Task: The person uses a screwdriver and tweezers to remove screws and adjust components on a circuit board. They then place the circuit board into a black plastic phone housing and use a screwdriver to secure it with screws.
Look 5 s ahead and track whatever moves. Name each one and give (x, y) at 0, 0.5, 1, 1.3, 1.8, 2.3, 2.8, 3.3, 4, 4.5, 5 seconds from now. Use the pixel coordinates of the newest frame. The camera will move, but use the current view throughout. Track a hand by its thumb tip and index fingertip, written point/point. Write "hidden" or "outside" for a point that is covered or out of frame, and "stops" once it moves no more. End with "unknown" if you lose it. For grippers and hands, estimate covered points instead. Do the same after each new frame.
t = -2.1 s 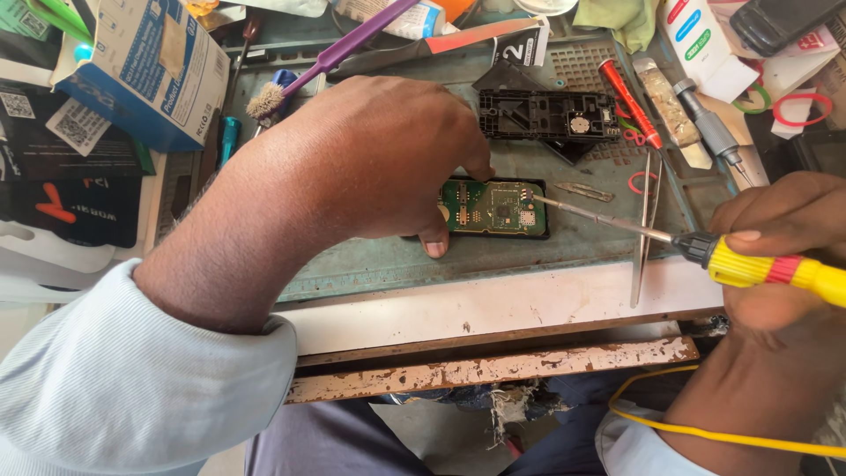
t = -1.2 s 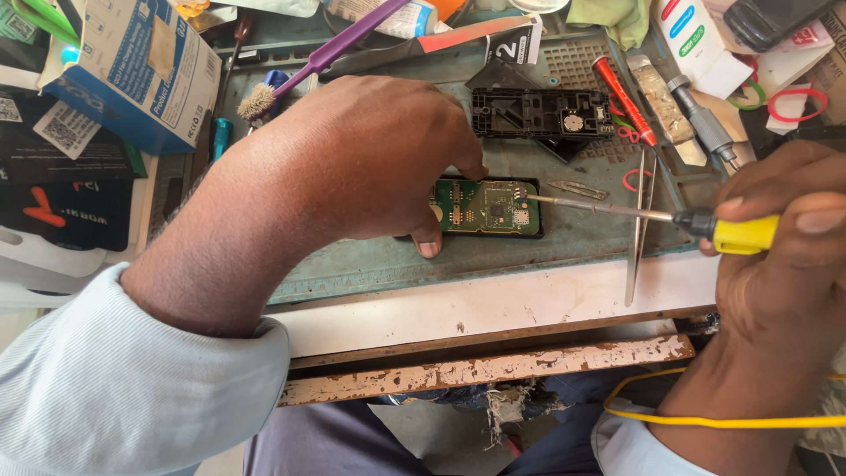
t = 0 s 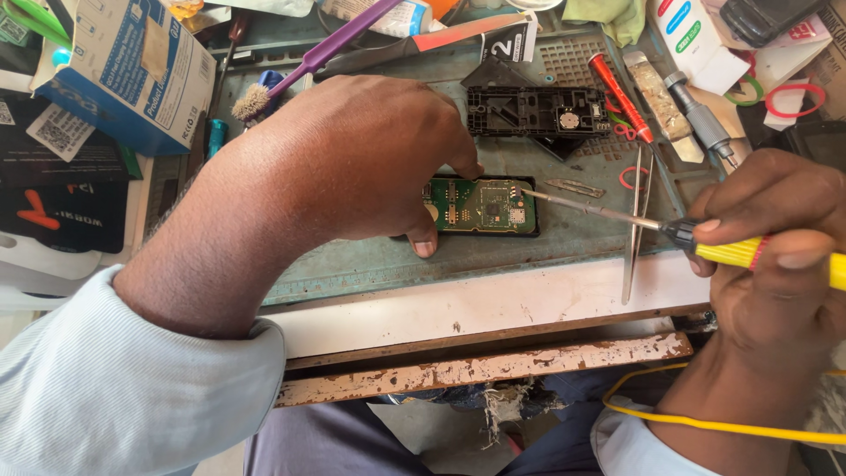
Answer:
yellow soldering iron: (724, 247) (715, 239) (723, 259) (722, 264) (722, 253) (712, 244) (717, 242) (722, 243) (721, 237) (717, 240) (720, 244)
left hand: (422, 256)/(469, 177) (408, 260)/(459, 182) (405, 263)/(460, 183) (414, 260)/(462, 183) (402, 264)/(454, 186) (411, 260)/(459, 178) (394, 265)/(446, 187) (396, 266)/(449, 185) (397, 265)/(447, 182) (399, 263)/(448, 182) (393, 267)/(443, 186)
right hand: (804, 253)/(719, 229) (804, 235)/(724, 238) (800, 241)/(733, 254) (799, 238)/(726, 259) (797, 239)/(723, 259) (781, 218)/(719, 248) (786, 236)/(716, 242) (799, 240)/(728, 245) (819, 239)/(721, 239) (791, 217)/(721, 248) (795, 223)/(721, 250)

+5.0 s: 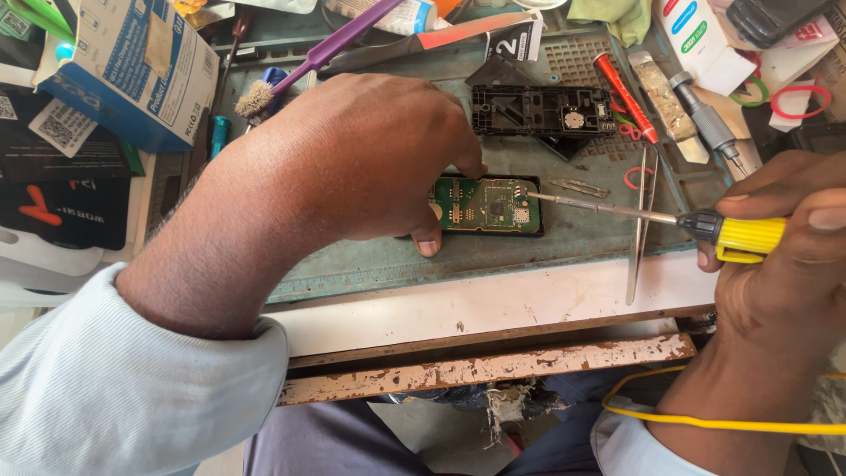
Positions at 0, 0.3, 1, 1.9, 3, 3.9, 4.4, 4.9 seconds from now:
yellow soldering iron: (743, 237) (753, 235) (748, 244) (755, 242) (746, 243) (788, 182) (763, 205) (763, 205)
left hand: (425, 257)/(473, 181) (429, 253)/(477, 177) (427, 256)/(475, 179) (425, 256)/(473, 179) (421, 256)/(469, 178) (424, 265)/(470, 185) (424, 269)/(473, 185) (493, 180)/(462, 136)
right hand: (819, 216)/(742, 244) (817, 211)/(743, 246) (824, 222)/(740, 249) (830, 231)/(744, 248) (845, 239)/(741, 235) (764, 193)/(786, 158) (811, 199)/(784, 189) (719, 203)/(717, 196)

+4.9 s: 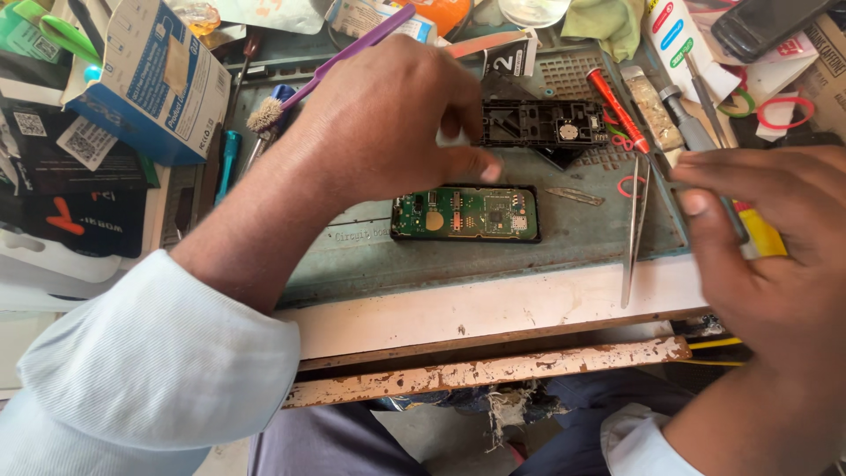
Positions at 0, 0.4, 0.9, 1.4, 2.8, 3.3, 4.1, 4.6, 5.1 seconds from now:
phone body with green circuit board: (467, 214) (467, 214) (467, 214) (467, 214) (522, 187) (557, 162) (589, 189) (577, 193) (572, 192)
black plastic phone housing: (542, 124) (544, 119) (565, 72) (656, 158) (724, 137) (751, 144) (639, 194) (602, 182) (593, 178)
left hand: (492, 176)/(462, 138) (503, 158)/(499, 103) (515, 114)/(521, 25) (561, 205)/(598, 121) (463, 214)/(494, 140) (530, 178)/(562, 118) (572, 200)/(591, 129) (573, 212)/(601, 132) (569, 209)/(597, 135)
right hand: (701, 193)/(698, 186) (660, 169)/(656, 172) (668, 169)/(668, 165) (668, 208)/(734, 179) (734, 169)/(809, 96) (785, 170)/(812, 90) (647, 215)/(680, 143) (594, 217)/(633, 143) (582, 222)/(622, 142)

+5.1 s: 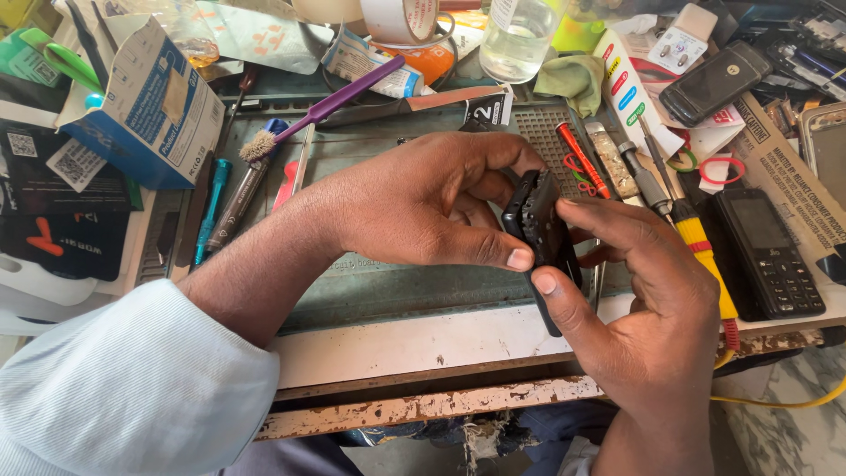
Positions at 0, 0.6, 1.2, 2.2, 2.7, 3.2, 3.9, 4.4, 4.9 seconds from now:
phone body with green circuit board: (531, 251) (531, 252) (538, 244) (535, 233) (530, 214) (537, 203) (543, 197) (551, 202) (556, 214)
black plastic phone housing: (550, 238) (548, 236) (540, 239) (534, 227) (530, 208) (536, 198) (542, 193) (551, 198) (555, 214)
left hand: (530, 264)/(554, 200) (525, 262)/(549, 194) (528, 219)/(558, 176) (520, 186)/(530, 189) (512, 166)/(525, 159) (516, 164)/(529, 150) (532, 202)/(540, 160) (534, 204)/(522, 183) (510, 255)/(531, 162)
right hand: (541, 274)/(575, 207) (532, 280)/(569, 208) (503, 271)/(541, 203) (499, 263)/(548, 187) (552, 259)/(575, 194) (562, 254)/(573, 222) (545, 264)/(568, 207) (538, 267)/(589, 187) (540, 256)/(604, 166)

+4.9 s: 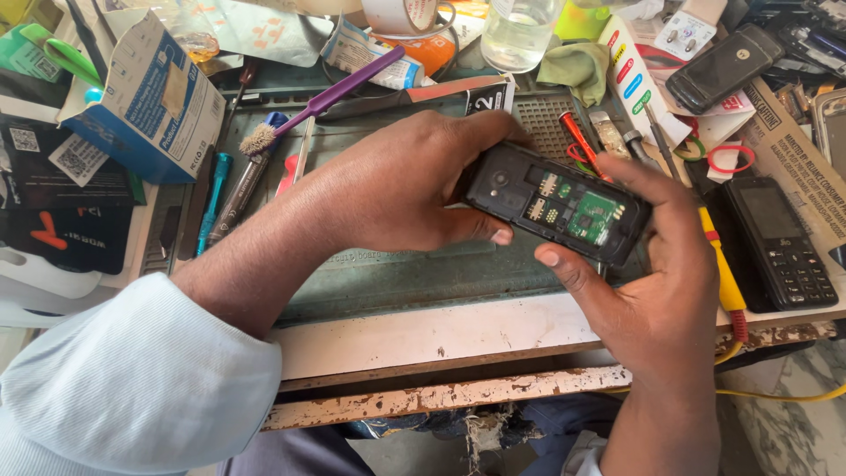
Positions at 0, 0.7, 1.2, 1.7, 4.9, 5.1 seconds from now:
phone body with green circuit board: (555, 202) (551, 221) (508, 183) (474, 221) (469, 227) (469, 227)
black plastic phone housing: (555, 202) (551, 218) (508, 179) (474, 221) (469, 227) (469, 227)
left hand: (509, 244)/(530, 149) (530, 224)/(520, 192) (484, 192)/(506, 133) (445, 260)/(467, 188) unknown
right hand: (540, 246)/(605, 152) (563, 240)/(581, 203) (661, 193)/(652, 186) (651, 200)/(637, 191) (600, 206)/(606, 199) (613, 204)/(612, 202)

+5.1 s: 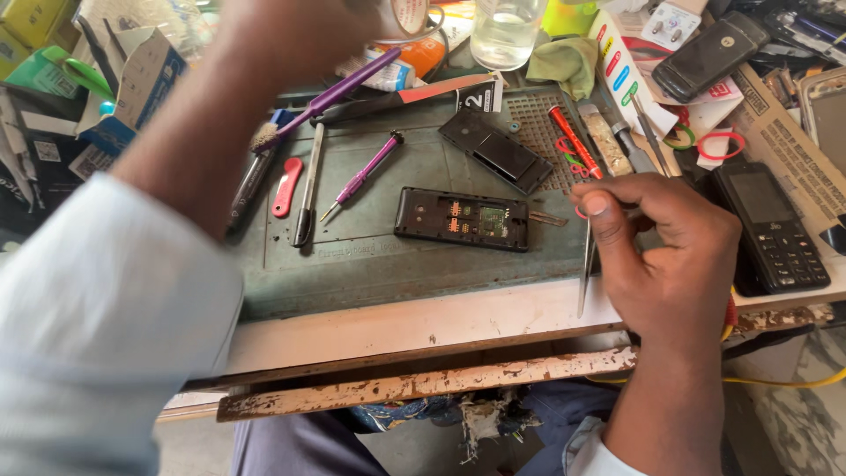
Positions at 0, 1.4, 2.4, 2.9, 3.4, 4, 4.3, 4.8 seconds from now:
red precision screwdriver: (575, 143) (575, 143) (564, 140) (588, 161) (533, 207) (493, 140) (496, 157) (496, 165)
left hand: (391, 44)/(390, 44) (439, 155)/(464, 133) (420, 168)/(438, 165) (450, 168)/(471, 157) (457, 172)/(495, 138) (446, 154)/(448, 124) (437, 156)/(437, 142) (434, 176)/(438, 158)
right hand: (592, 189)/(593, 187) (493, 184)/(493, 158) (568, 158)/(567, 116) (564, 151)/(549, 143) (486, 188)/(480, 161) (472, 162)/(464, 131) (466, 169)/(463, 149) (468, 184)/(466, 168)

